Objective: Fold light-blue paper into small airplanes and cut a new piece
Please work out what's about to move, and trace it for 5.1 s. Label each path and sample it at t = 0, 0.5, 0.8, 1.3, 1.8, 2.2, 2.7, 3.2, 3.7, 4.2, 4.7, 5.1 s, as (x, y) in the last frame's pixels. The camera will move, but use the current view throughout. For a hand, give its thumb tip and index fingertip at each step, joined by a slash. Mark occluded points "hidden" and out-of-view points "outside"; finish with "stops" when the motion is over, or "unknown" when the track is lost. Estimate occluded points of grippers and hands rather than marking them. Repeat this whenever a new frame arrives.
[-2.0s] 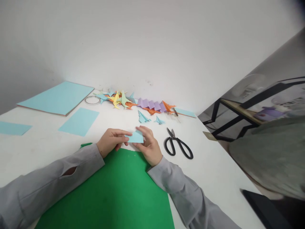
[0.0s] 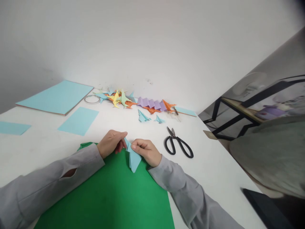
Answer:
light-blue folded paper airplane: (133, 157) (133, 155) (133, 154) (134, 153) (132, 146) (131, 145) (132, 145) (141, 137) (140, 139) (139, 141) stops
left hand: (128, 132)/(125, 148) (134, 141)/(122, 151) (134, 141)/(123, 150) (133, 142)/(126, 149) (131, 135)/(124, 143) (129, 133)/(122, 142) (130, 133)/(126, 143) (131, 140)/(123, 133) (133, 141)/(129, 141) (133, 141)/(126, 144) (133, 146)/(130, 145) (132, 146)/(128, 147)
right hand: (131, 146)/(133, 151) (131, 143)/(132, 150) (129, 145)/(130, 150) (130, 144)/(139, 151) (135, 137)/(140, 152) (139, 134)/(139, 141) (131, 147)/(126, 140) (137, 137)/(135, 136) (132, 140)/(132, 146) (132, 142)/(132, 148) (133, 140)/(134, 144) (131, 145)/(133, 144)

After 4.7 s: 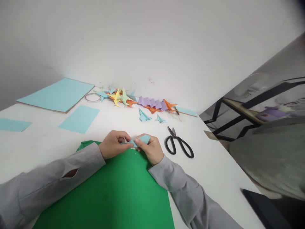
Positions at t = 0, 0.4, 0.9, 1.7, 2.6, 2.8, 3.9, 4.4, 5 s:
left hand: (134, 145)/(130, 144) (132, 145)/(129, 146) (133, 147)/(128, 147) (134, 146)/(130, 145) (133, 140)/(130, 140) (133, 140)/(130, 144) (134, 137)/(133, 135) (131, 136)/(132, 132) (129, 133)/(129, 131)
right hand: (134, 139)/(135, 143) (132, 144)/(134, 143) (132, 144)/(133, 145) (149, 130)/(134, 142) (137, 136)/(135, 143) (137, 138)/(135, 140) (134, 142)/(134, 135) (139, 141)/(138, 133) (149, 137)/(141, 130)

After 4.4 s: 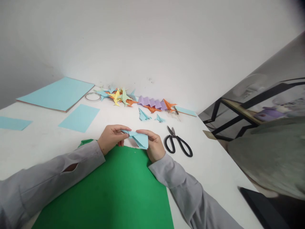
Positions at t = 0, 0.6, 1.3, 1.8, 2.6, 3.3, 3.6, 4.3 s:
left hand: (131, 135)/(132, 131) (129, 132)/(129, 130) (132, 136)/(132, 124) (131, 136)/(132, 135) (132, 137)/(133, 135) stops
right hand: (139, 140)/(138, 132) (148, 135)/(141, 128) (134, 139)/(134, 135) (134, 141)/(133, 135) (133, 141)/(133, 138) (134, 140)/(134, 138) (134, 138)/(135, 137) (135, 136)/(136, 137)

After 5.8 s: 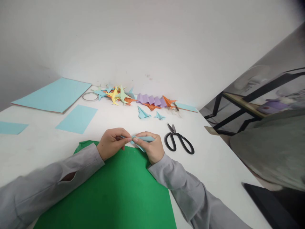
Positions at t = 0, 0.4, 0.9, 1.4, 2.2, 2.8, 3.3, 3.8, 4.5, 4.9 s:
right hand: (132, 140)/(135, 138) (132, 139)/(135, 140) (132, 139)/(134, 135) (133, 139)/(135, 134) (133, 138)/(134, 138) (133, 139)/(134, 138) (134, 137)/(135, 137) (134, 137)/(135, 137) (137, 136)/(136, 136) (137, 135)/(137, 135)

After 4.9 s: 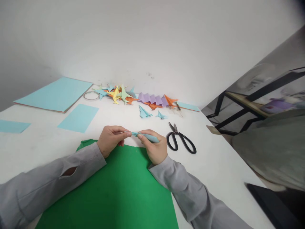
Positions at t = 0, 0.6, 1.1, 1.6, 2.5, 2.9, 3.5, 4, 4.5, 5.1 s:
left hand: (132, 133)/(131, 136) (131, 133)/(130, 137) (133, 137)/(132, 137) (133, 135)/(131, 139) (132, 135)/(130, 137) (132, 135)/(130, 138) (129, 127)/(131, 137) (136, 138)/(131, 140) stops
right hand: (139, 134)/(138, 134) (137, 134)/(138, 134) (137, 136)/(138, 135) (137, 136)/(137, 136) (137, 135)/(138, 135) (137, 135)/(138, 135) (138, 134)/(138, 134) (135, 137)/(136, 138) stops

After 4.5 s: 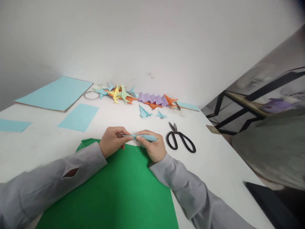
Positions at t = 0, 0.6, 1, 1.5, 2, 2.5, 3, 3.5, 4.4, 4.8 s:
light-blue folded paper airplane: (144, 138) (144, 139) (143, 138) (143, 138) (144, 139) (143, 137) (143, 138) (143, 139) (139, 136) (139, 135)
left hand: (135, 138)/(130, 139) (137, 138)/(133, 140) (136, 138)/(132, 139) (136, 138)/(132, 139) (135, 137)/(132, 140) (132, 131)/(130, 137) (138, 141)/(135, 137) (138, 141)/(133, 143) (135, 135)/(129, 139) (135, 135)/(130, 139)
right hand: (136, 137)/(136, 137) (135, 138)/(135, 138) (135, 138)/(135, 135) (135, 138)/(135, 137) (136, 137)/(136, 137) (137, 135)/(138, 135) (135, 138)/(136, 138) (134, 140)/(135, 138) (139, 131)/(136, 136) (139, 132)/(141, 133)

